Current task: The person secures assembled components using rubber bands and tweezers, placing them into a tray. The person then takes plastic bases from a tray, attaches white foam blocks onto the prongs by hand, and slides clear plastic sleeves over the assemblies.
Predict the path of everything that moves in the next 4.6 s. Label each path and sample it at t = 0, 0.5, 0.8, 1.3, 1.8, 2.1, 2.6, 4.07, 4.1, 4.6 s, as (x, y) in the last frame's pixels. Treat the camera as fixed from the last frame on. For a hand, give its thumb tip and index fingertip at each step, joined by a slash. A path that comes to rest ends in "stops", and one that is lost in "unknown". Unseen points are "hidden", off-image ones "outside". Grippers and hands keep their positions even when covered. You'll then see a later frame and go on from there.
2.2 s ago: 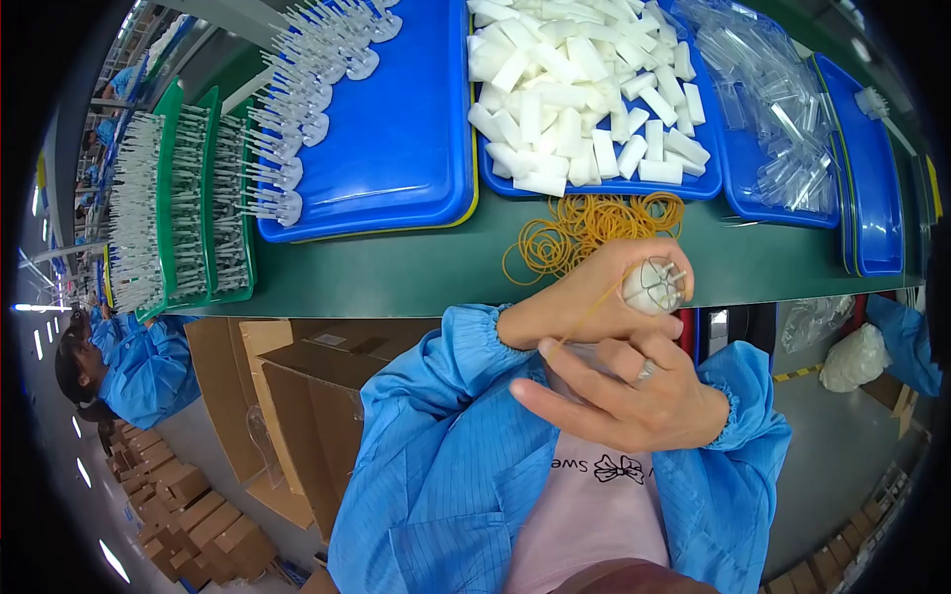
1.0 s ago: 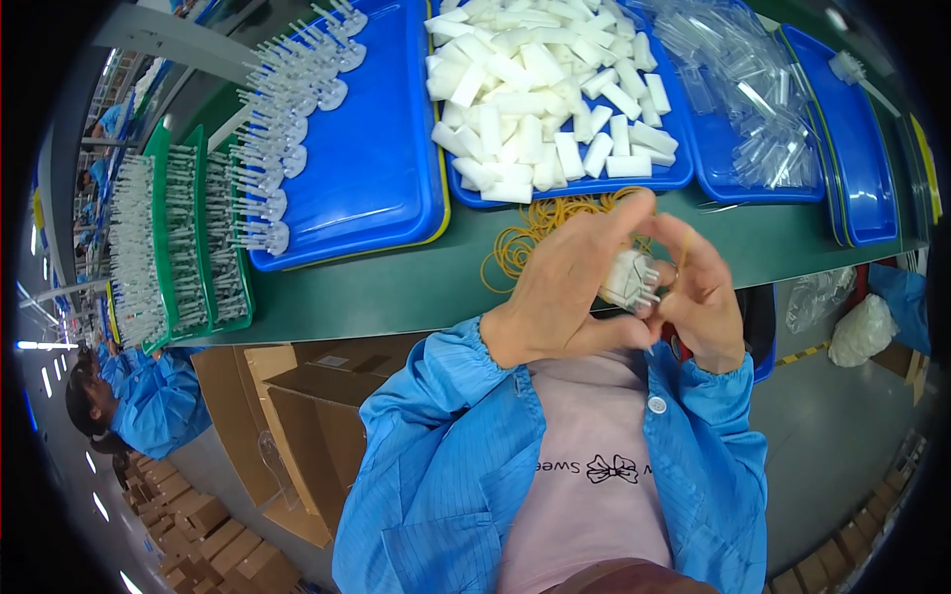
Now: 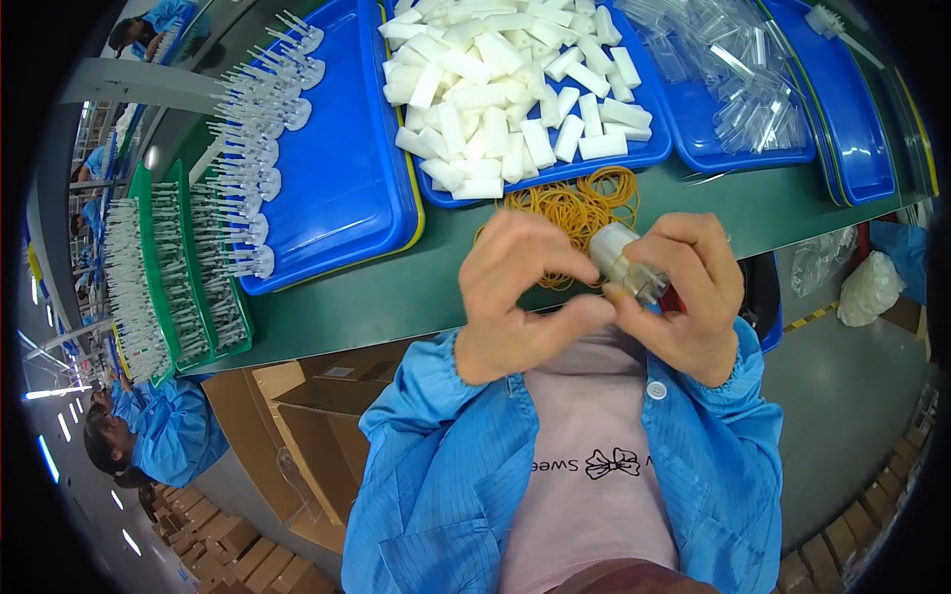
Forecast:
white foam and clear sleeve assembly: (626, 261) (627, 230) (621, 239) (579, 221) (553, 225) (565, 227) (574, 242) (594, 262) (593, 265) (608, 279)
yellow rubber band: (630, 273) (621, 250) (615, 235) (568, 242) (555, 219) (568, 219) (575, 237) (593, 265) (593, 270) (606, 283)
metal tweezers: (704, 180) (704, 180) (704, 180) (709, 192) (713, 203) (709, 209) (777, 221) (713, 188) stops
left hand: (611, 306)/(587, 255) (603, 266)/(596, 257) (593, 260)/(587, 251) (599, 255)/(571, 166) (522, 203)/(581, 178) (534, 203)/(594, 188) (490, 221)/(610, 227) (556, 216)/(621, 235) (556, 214)/(624, 235) (571, 222)/(636, 232)
right hand: (618, 293)/(636, 257) (619, 270)/(630, 227) (638, 275)/(649, 234) (688, 246)/(718, 174) (736, 206)/(729, 192) (733, 226)/(727, 209) (782, 214)/(777, 207) (670, 210)/(653, 213) (673, 207)/(655, 212) (679, 217)/(659, 224)

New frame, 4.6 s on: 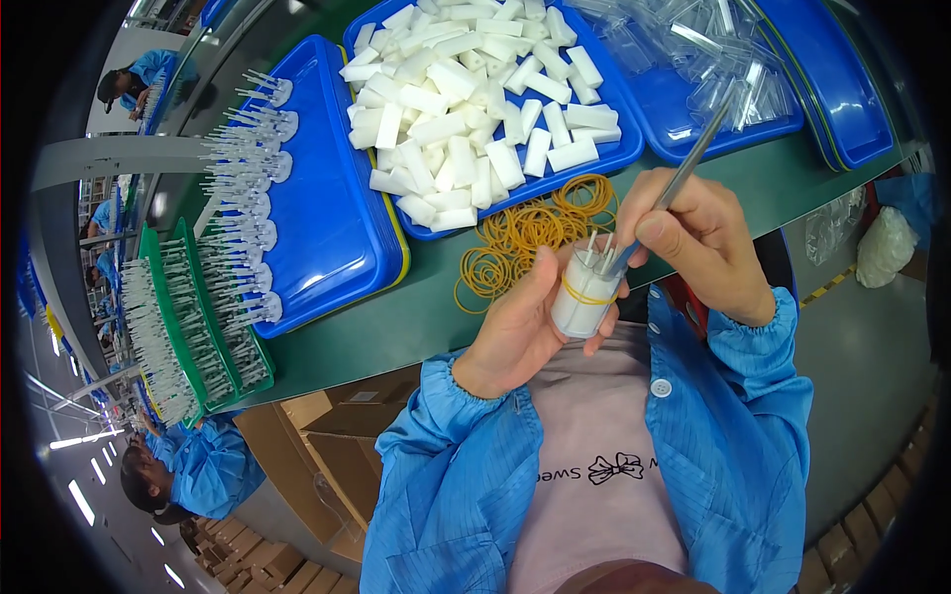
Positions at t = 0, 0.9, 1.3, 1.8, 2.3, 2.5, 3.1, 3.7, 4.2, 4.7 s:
white foam and clear sleeve assembly: (587, 291) (576, 266) (559, 280) (564, 295) (567, 294) (574, 299) (590, 309) (577, 303) (577, 294) (584, 294)
yellow rubber band: (585, 296) (549, 264) (536, 291) (563, 301) (569, 295) (578, 303) (592, 318) (579, 307) (580, 296) (585, 300)
metal tweezers: (672, 187) (669, 193) (666, 220) (707, 208) (673, 188) (676, 192) (652, 181) (686, 181) (657, 172) (645, 189)
left hand: (541, 241)/(614, 238) (559, 277)/(576, 218) (580, 300)/(544, 228) (513, 244)/(596, 240) (519, 245)/(603, 238) (537, 274)/(605, 239) (575, 305)/(621, 258) (555, 276)/(613, 254) (546, 260)/(607, 251) (543, 251)/(608, 256)
right hand: (642, 224)/(626, 233) (646, 214)/(622, 217) (618, 237)/(612, 237) (671, 228)/(646, 218) (644, 210)/(623, 213) (649, 213)/(628, 216) (626, 215)/(607, 225) (659, 198)/(636, 209) (635, 187)/(617, 202) (626, 211)/(613, 227)

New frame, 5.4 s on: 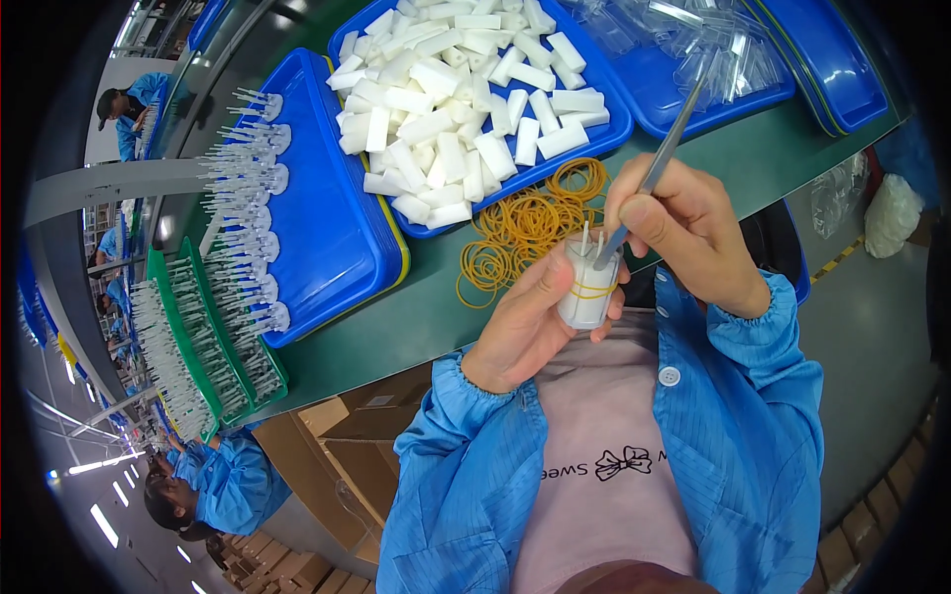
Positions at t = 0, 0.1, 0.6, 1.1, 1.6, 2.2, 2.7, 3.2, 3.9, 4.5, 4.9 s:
white foam and clear sleeve assembly: (588, 285) (591, 290) (578, 283) (580, 288) (582, 290) (591, 296) (589, 297) (592, 295) (590, 286) (591, 288) (567, 265)
yellow rubber band: (590, 291) (591, 296) (577, 289) (578, 300) (579, 300) (590, 298) (589, 301) (592, 300) (590, 288) (592, 294) (567, 266)
metal tweezers: (654, 172) (656, 176) (667, 165) (650, 183) (644, 177) (672, 168) (635, 185) (690, 163) (639, 181) (654, 190) (696, 137)
left hand: (551, 250)/(609, 237) (559, 253)/(612, 243) (541, 237)/(609, 241) (545, 247)/(609, 252) (544, 243)/(612, 253) (549, 240)/(624, 253) (543, 241)/(621, 259) (547, 242)/(626, 248) (546, 236)/(615, 249) (557, 243)/(608, 239) (507, 220)/(589, 213)
right hand: (631, 206)/(617, 220) (620, 222)/(613, 230) (644, 192)/(627, 204) (617, 226)/(615, 236) (618, 219)/(608, 228) (650, 191)/(634, 203) (619, 218)/(613, 233) (678, 174)/(657, 187) (622, 199)/(612, 215) (624, 224)/(620, 227) (718, 155)/(703, 129)

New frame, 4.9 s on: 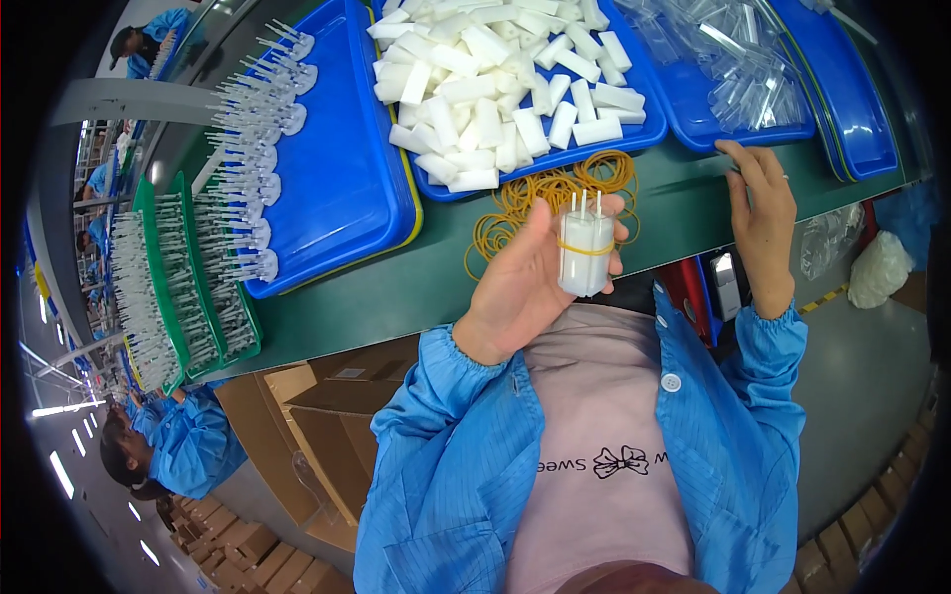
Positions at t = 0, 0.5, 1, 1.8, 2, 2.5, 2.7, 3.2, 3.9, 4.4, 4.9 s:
white foam and clear sleeve assembly: (585, 249) (593, 244) (601, 232) (609, 241) (616, 242) (589, 236) (594, 239) (588, 245) (589, 247) (575, 240) (785, 76)
yellow rubber band: (585, 251) (598, 246) (595, 230) (613, 254) (616, 250) (590, 230) (596, 237) (591, 244) (593, 255) (581, 246) (789, 74)
metal tweezers: (722, 153) (706, 165) stops
left hand: (536, 194)/(612, 204) (576, 232)/(611, 192) (553, 217)/(603, 206) (585, 239)/(596, 185) (622, 331)/(583, 183) (560, 257)/(594, 193) (575, 258)/(602, 198) (565, 236)/(582, 196) (564, 241)/(583, 196) (568, 245)/(590, 202) (575, 269)/(624, 232)
right hand: (737, 174)/(728, 147) (672, 266)/(684, 175) (611, 289)/(608, 227) (607, 280)/(605, 202) (613, 285)/(618, 197) (609, 285)/(620, 163) (604, 292)/(609, 179) (606, 285)/(614, 182) (615, 286)/(611, 199) (607, 308)/(598, 185) (809, 104)/(798, 53)

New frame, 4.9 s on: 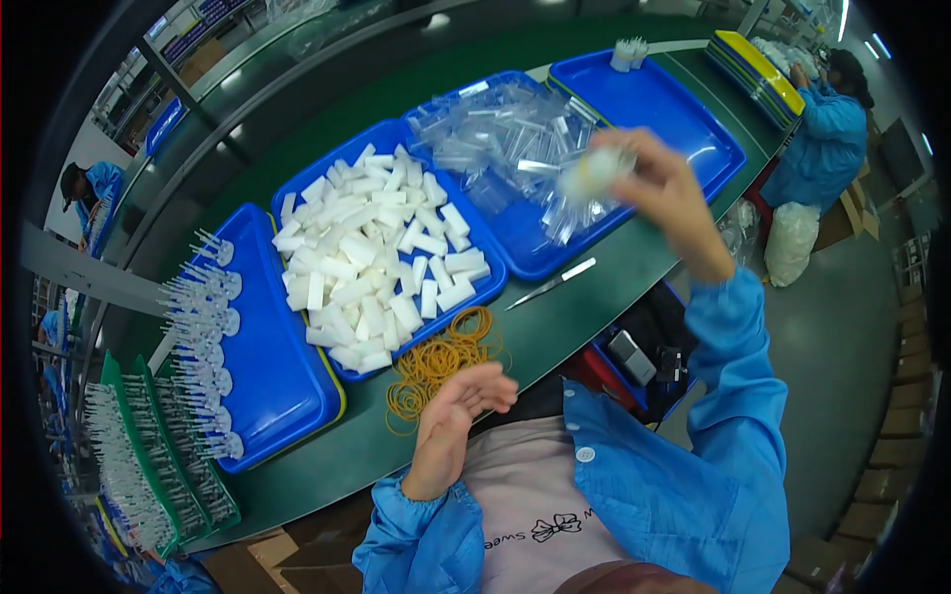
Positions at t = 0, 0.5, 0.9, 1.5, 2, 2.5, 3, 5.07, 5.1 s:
white foam and clear sleeve assembly: (593, 174) (619, 58) stops
pronged plastic base: (227, 445) (227, 445) (227, 445) (227, 445) (227, 445) (213, 421) (210, 457) (464, 443) (464, 443)
left hand: (454, 409)/(495, 366) (399, 397)/(416, 371) (380, 360)/(409, 350) (335, 488)/(304, 445) (300, 479)/(286, 455) (233, 433)/(222, 423) (200, 467)/(194, 454) (465, 457)/(452, 435) (465, 458)/(451, 435)
right hand: (610, 193)/(596, 148) (616, 56)/(624, 42) (613, 57)/(619, 38) (441, 87)/(440, 91) (444, 147)/(436, 141) (412, 144)/(391, 133) (405, 156)/(395, 147) (488, 410)/(480, 400) (486, 418)/(479, 409)

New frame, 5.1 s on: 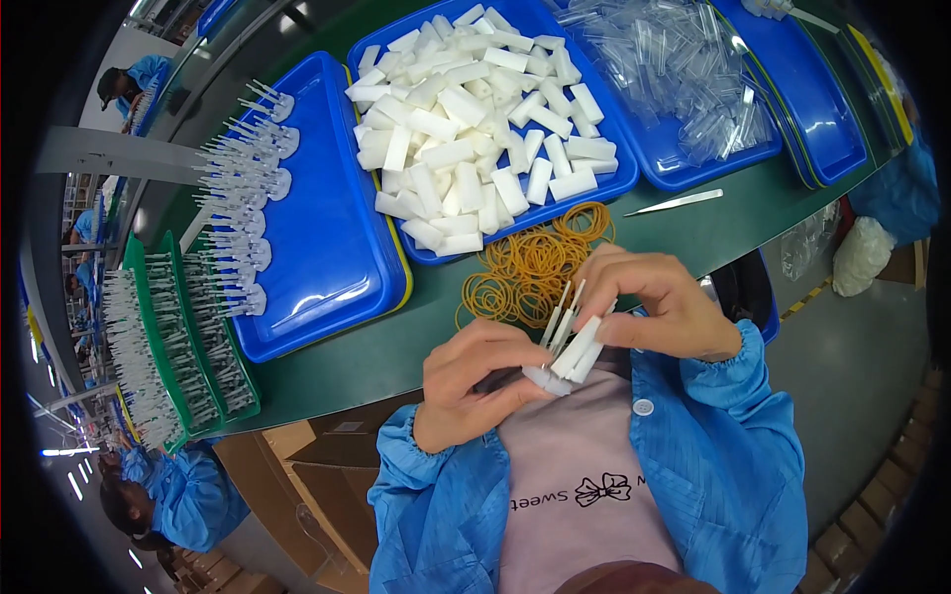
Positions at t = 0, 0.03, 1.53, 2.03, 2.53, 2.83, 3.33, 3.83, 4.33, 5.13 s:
pronged plastic base: (554, 368) (554, 369) (549, 318) (563, 328) (542, 309) (536, 304) (563, 315) (563, 327) (531, 296) (545, 312)
white foam block: (578, 349) (578, 350) (575, 296) (592, 313) (565, 286) (558, 282) (594, 293) (588, 319) (522, 267) (540, 275)
white foam block: hidden hidden (604, 224) (595, 303) (568, 283) (561, 277) (575, 289) (576, 322) (538, 265) (559, 280)
white foam block: (591, 148) (591, 148) (591, 148) (591, 148) (579, 147) (583, 139) (621, 201) (582, 310) (551, 269) (575, 285)
white foam block: (594, 165) (594, 165) (594, 165) (594, 165) (594, 165) (594, 165) (594, 165) (594, 165) (592, 160) (580, 212)
left hand: (547, 385)/(542, 356) (547, 385)/(541, 356) (536, 349)/(553, 330) (548, 362)/(580, 331) (538, 330)/(533, 312) (531, 323)/(528, 304) (546, 350)/(570, 324) (559, 341)/(557, 309) (537, 322)/(533, 297) (543, 335)/(553, 312)
right hand: (600, 336)/(588, 321) (595, 345)/(584, 331) (623, 186)/(604, 200) (565, 263)/(590, 269) (596, 154)/(592, 144) (596, 142)/(588, 128) (637, 160)/(616, 184) (572, 283)/(572, 292) (603, 162)/(592, 145) (600, 211)/(582, 190)

